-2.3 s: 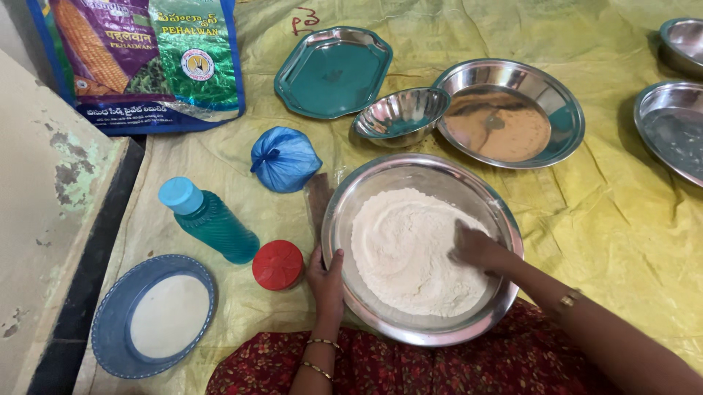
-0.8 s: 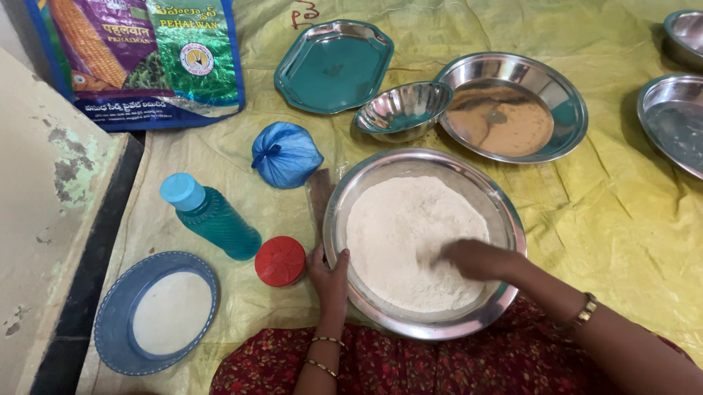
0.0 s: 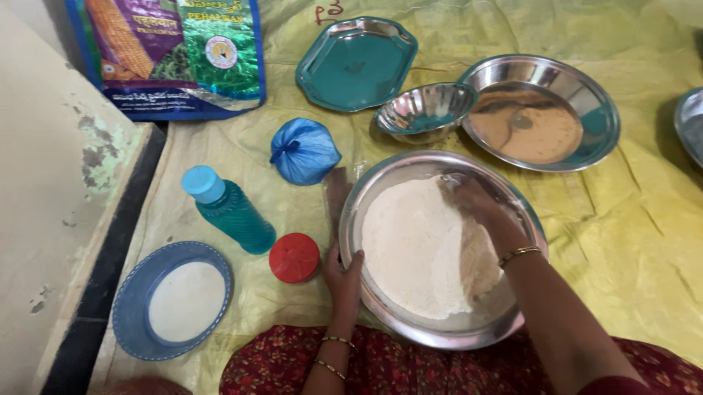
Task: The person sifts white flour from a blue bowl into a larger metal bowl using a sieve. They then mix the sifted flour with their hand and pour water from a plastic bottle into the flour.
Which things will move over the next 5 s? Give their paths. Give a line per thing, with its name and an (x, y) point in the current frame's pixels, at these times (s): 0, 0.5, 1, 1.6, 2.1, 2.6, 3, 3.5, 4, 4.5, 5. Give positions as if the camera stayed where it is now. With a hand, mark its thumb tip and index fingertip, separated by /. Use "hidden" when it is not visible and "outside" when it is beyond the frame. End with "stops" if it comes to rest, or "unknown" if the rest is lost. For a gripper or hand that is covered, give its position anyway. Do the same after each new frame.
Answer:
left hand: (361, 253)/(345, 238) (360, 249)/(350, 237) (361, 251)/(347, 240) (361, 252)/(348, 240) (360, 251)/(346, 241) (360, 251)/(345, 240) (360, 250)/(345, 240) (360, 251)/(346, 241) (360, 253)/(341, 242) (371, 293)/(383, 292) (517, 375)/(529, 366)
right hand: (451, 192)/(444, 178) (384, 274)/(371, 254) (473, 259)/(463, 256) (445, 280)/(429, 294) (425, 276)/(432, 279) (432, 251)/(443, 243) (431, 237)/(438, 217) (411, 238)/(412, 235) (434, 261)/(446, 241) (447, 267)/(439, 252) (431, 261)/(427, 246)

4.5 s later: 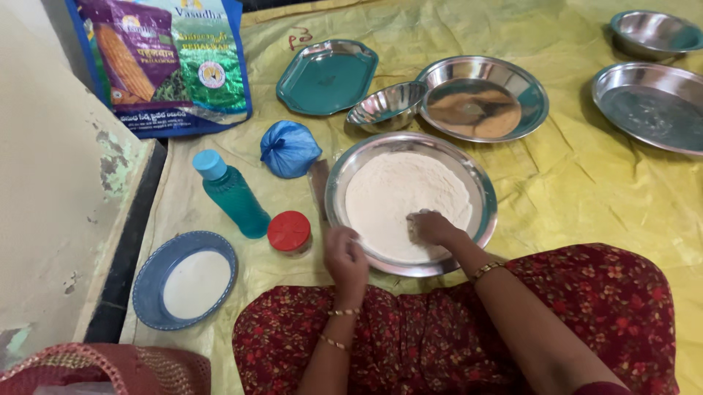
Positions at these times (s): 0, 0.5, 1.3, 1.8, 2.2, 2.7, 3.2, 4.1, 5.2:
left hand: (349, 242)/(358, 240) (475, 298)/(485, 291) (366, 232)/(368, 220) (338, 216)/(324, 213) stops
right hand: (414, 230)/(408, 220) (400, 225)/(396, 214) (425, 198)/(416, 186) (372, 209)/(372, 196) (429, 216)/(426, 221) (412, 196)/(402, 191) (407, 227)/(389, 234) (412, 218)/(411, 213) (385, 201)/(378, 193)

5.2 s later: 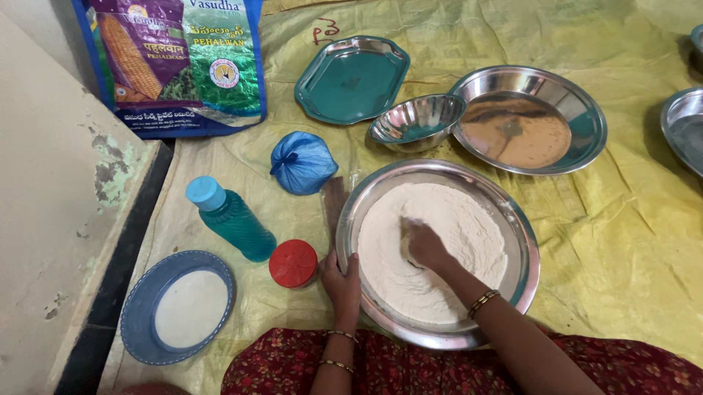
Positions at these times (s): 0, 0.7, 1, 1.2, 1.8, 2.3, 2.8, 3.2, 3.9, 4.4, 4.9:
left hand: (355, 256)/(339, 245) (355, 256)/(338, 247) (355, 256)/(338, 248) (354, 257)/(337, 249) (355, 259)/(339, 250) (356, 259)/(338, 250) (355, 260)/(336, 251) (355, 263)/(338, 254) (308, 266)/(293, 256) (252, 221)/(194, 227) (252, 220)/(203, 226)
right hand: (409, 234)/(401, 222) (433, 237)/(429, 218) (411, 249)/(393, 231) (424, 262)/(420, 261) (411, 243)/(406, 242) (410, 253)/(420, 244) (413, 274)/(411, 276) (418, 233)/(427, 212) (441, 235)/(445, 229) (441, 269)/(432, 241) (446, 256)/(432, 243)

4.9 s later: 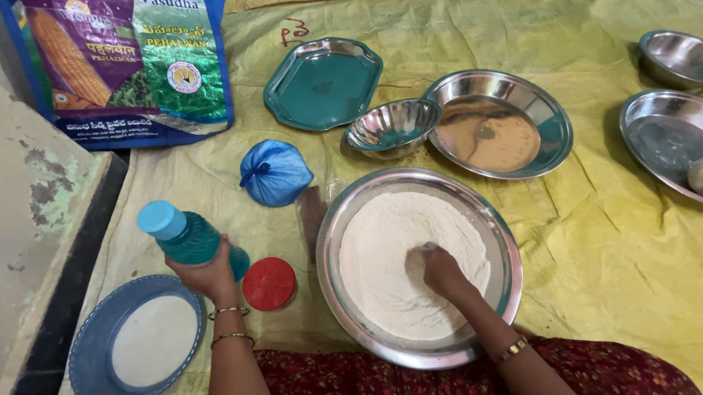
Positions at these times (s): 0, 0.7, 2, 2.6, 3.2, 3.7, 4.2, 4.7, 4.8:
teal plastic water bottle: (201, 246) (168, 285) (187, 292) (251, 282) (301, 281) (298, 282) (300, 277) (304, 273) (306, 273)
light blue bottle cap: (160, 219) (91, 273) (109, 274) (236, 239) (292, 258) (275, 278) (301, 275) (312, 268) (318, 269)
left hand: (225, 235)/(169, 244) (203, 271)/(115, 293) (224, 283)/(138, 296) (288, 282)/(212, 271) (336, 290)/(274, 266) (335, 290)/(270, 261) (329, 283)/(272, 261) (333, 282)/(276, 259) (334, 282)/(277, 259)
right hand: (431, 266)/(416, 253) (441, 256)/(432, 250) (431, 248)/(425, 236) (399, 233)/(398, 207) (268, 256)/(299, 234) (297, 295)/(272, 276) (302, 281)/(284, 244) (325, 278)/(294, 250) (343, 273)/(304, 253)

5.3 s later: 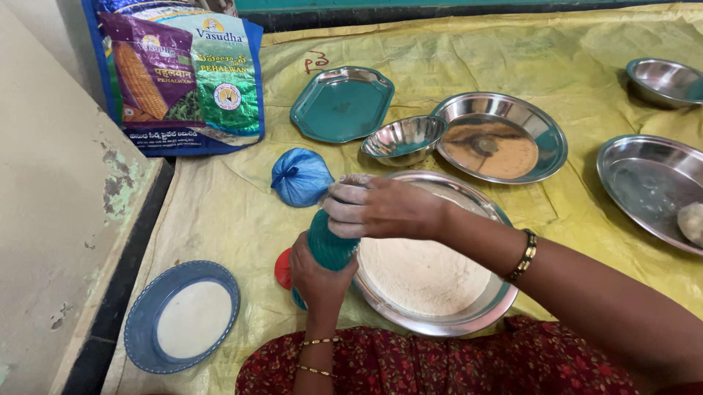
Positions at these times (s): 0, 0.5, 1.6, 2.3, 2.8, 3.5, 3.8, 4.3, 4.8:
teal plastic water bottle: (328, 248) (334, 249) (328, 248) (318, 252) (306, 256) (293, 258) (297, 263) (297, 277) (336, 261)
light blue bottle cap: (343, 204) (333, 193) (330, 189) (525, 160) (521, 241) (525, 255) stops
large steel bowl of flour: (431, 252) (431, 252) (431, 252) (431, 252) (431, 252) (428, 244) (424, 242) (425, 240) (446, 246)
left hand: (355, 252)/(309, 230) (360, 256)/(312, 229) (354, 259)/(310, 231) (346, 261)/(298, 236) (334, 261)/(283, 244) (323, 260)/(270, 246) (325, 264)/(271, 249) (330, 278)/(269, 265) (369, 263)/(308, 247)
right hand: (356, 222)/(333, 222) (346, 208)/(324, 221) (316, 207)/(320, 181) (524, 161)/(548, 140) (509, 247)/(523, 247) (496, 257)/(515, 242) (493, 251)/(511, 239) (509, 254)/(525, 251) (506, 259)/(517, 245)

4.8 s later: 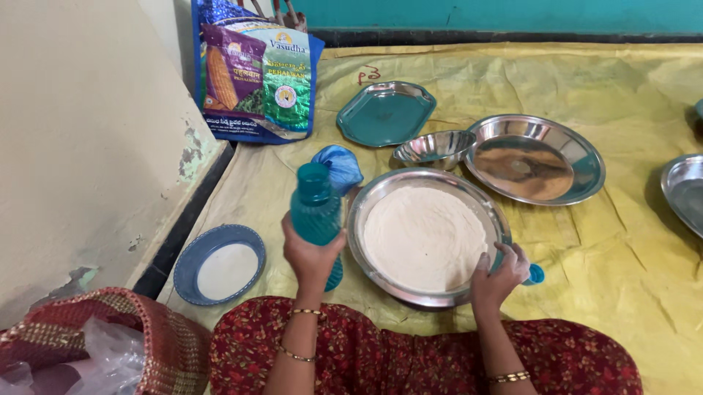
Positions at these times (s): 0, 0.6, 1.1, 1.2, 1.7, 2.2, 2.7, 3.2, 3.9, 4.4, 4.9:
teal plastic water bottle: (317, 223) (354, 213) (341, 225) (337, 226) (320, 220) (312, 212) (317, 214) (318, 217) (282, 188) (288, 184) (308, 182)
light blue bottle cap: (533, 274) (533, 274) (533, 274) (533, 274) (533, 274) (533, 274) (533, 274) (533, 274) hidden hidden (527, 256)
left hand: (344, 229)/(297, 208) (369, 229)/(350, 187) (355, 243)/(350, 202) (352, 244)/(348, 203) (334, 236)/(335, 197) (327, 229)/(329, 190) (330, 229)/(333, 191) (332, 230)/(334, 190) (303, 196)/(267, 175) (305, 190)/(274, 175) (329, 201)/(292, 183)
right hand: (483, 258)/(496, 246) (489, 233)/(490, 227) (487, 229)/(487, 222) (486, 228)/(487, 222) (486, 226)/(486, 221) (487, 226)/(486, 219) (506, 225)/(503, 219) (546, 220)/(545, 216) (508, 258)/(536, 253) (515, 276)/(539, 274) (517, 255)/(542, 256)

